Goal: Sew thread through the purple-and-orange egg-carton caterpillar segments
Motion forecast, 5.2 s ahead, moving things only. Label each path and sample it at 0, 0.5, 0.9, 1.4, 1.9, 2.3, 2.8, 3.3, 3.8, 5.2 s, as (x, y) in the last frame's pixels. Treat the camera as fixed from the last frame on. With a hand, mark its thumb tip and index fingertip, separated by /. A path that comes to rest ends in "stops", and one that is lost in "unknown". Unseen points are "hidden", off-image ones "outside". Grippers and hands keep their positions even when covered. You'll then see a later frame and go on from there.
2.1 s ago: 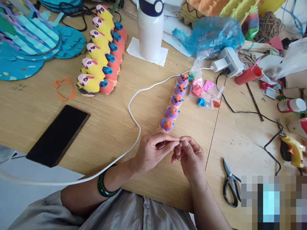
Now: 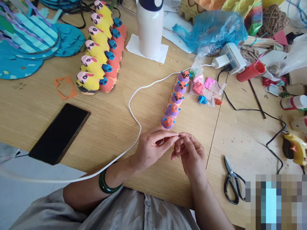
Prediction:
thin black clay strip: (180, 135) (181, 137) (181, 138) (182, 140) (188, 140) (186, 142) (186, 142) (185, 142) (184, 142) (183, 139)
left hand: (175, 137)/(179, 137) (175, 138)/(180, 134) (176, 140)/(180, 134) (179, 143)/(182, 142) (196, 146)/(186, 149) (194, 144)/(182, 146) (182, 137)/(185, 139) (185, 143)/(186, 134) (184, 144)/(185, 142) (183, 140)/(184, 138)
right hand: (185, 137)/(178, 136) (184, 138)/(174, 134) (182, 140)/(176, 137) (184, 136)/(179, 134) (193, 136)/(187, 134) (188, 144)/(187, 138) (196, 136)/(191, 142) (191, 139)/(185, 145) (185, 142)/(180, 148) (186, 139)/(181, 144)

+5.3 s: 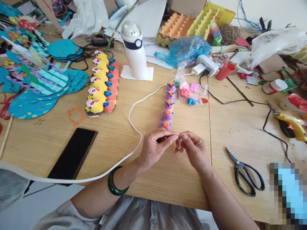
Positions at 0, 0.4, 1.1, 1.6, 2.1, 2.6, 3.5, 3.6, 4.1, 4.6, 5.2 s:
thin black clay strip: (179, 135) (179, 135) (178, 134) (179, 134) (178, 135) (174, 132) (177, 134) stops
left hand: (177, 136)/(179, 137) (179, 138)/(179, 131) (177, 136)/(180, 132) (178, 137)/(179, 136) (178, 135)/(179, 135) (175, 132)/(178, 130) (177, 136)/(179, 133) (177, 136)/(179, 134) stops

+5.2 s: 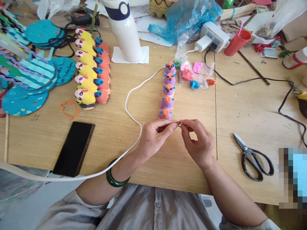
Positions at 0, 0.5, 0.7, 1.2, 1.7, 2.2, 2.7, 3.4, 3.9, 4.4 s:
left hand: (178, 123)/(181, 124) (179, 120)/(181, 122) (179, 121)/(182, 123) (180, 124)/(182, 127) (179, 125)/(182, 125) (181, 127)/(183, 124) (180, 125)/(182, 127) (175, 117)/(175, 132) (177, 126)/(184, 122) (176, 125)/(182, 120)

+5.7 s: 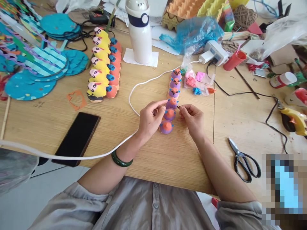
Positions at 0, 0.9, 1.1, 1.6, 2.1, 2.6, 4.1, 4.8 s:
left hand: (165, 107)/(169, 101) (169, 116)/(166, 99) (169, 116)/(166, 99) (171, 116)/(166, 100) (173, 113)/(168, 99) (162, 99)/(183, 104) (189, 126)/(184, 136) (189, 125)/(180, 135)
right hand: (178, 105)/(180, 109) (176, 101)/(177, 106) (175, 101)/(178, 105) (181, 106)/(178, 105) (183, 110)/(178, 107) (180, 130)/(180, 125) (185, 131)/(184, 128) (185, 130)/(185, 130)

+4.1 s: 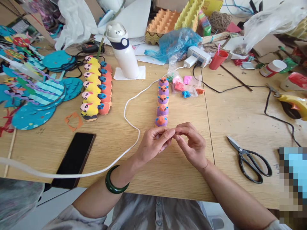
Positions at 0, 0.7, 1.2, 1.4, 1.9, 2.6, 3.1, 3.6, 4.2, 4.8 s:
thin black clay strip: (175, 132) (177, 133) (175, 132) (173, 132) (172, 133) (176, 126) (178, 125) (179, 127) (175, 129) (177, 128)
small black clay lump: hidden hidden hidden hidden hidden hidden hidden hidden (157, 137) (152, 132)
left hand: (176, 130)/(174, 141) (175, 130)/(171, 141) (175, 130)/(171, 141) (173, 127)/(169, 139) (174, 129)/(171, 139) (160, 118)/(164, 121) (158, 119)/(162, 115) (160, 119)/(165, 117) (174, 132)/(176, 130) (166, 124)/(170, 119)
right hand: (175, 135)/(173, 133) (174, 135)/(173, 135) (174, 135)/(172, 135) (173, 135)/(172, 131) (172, 135)/(171, 134) (178, 128)/(175, 128) (179, 124)/(178, 132) (179, 123)/(178, 132) (175, 127)/(174, 136) (178, 124)/(174, 133)

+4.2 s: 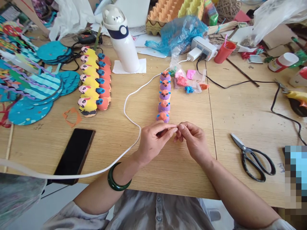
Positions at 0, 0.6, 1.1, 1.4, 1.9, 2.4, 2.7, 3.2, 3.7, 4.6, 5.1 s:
small black clay lump: (159, 135) (153, 130) (146, 128) (148, 129) (151, 129) (154, 129) (160, 134) stops
left hand: (176, 129)/(179, 127) (169, 121)/(173, 116) (160, 116)/(164, 110) (154, 111)/(159, 105) (163, 116)/(168, 113) (169, 121)/(173, 116) (178, 129)/(179, 123) (175, 126)/(177, 128) (176, 126)/(177, 126) stops
right hand: (178, 124)/(177, 134) (181, 121)/(176, 131) (181, 120)/(178, 129) (181, 119)/(177, 128) (180, 120)/(178, 127) (181, 119)/(178, 132) (180, 122)/(178, 135) (182, 121)/(174, 134) (179, 123)/(175, 134) (179, 123)/(175, 133) (178, 124)/(177, 132)

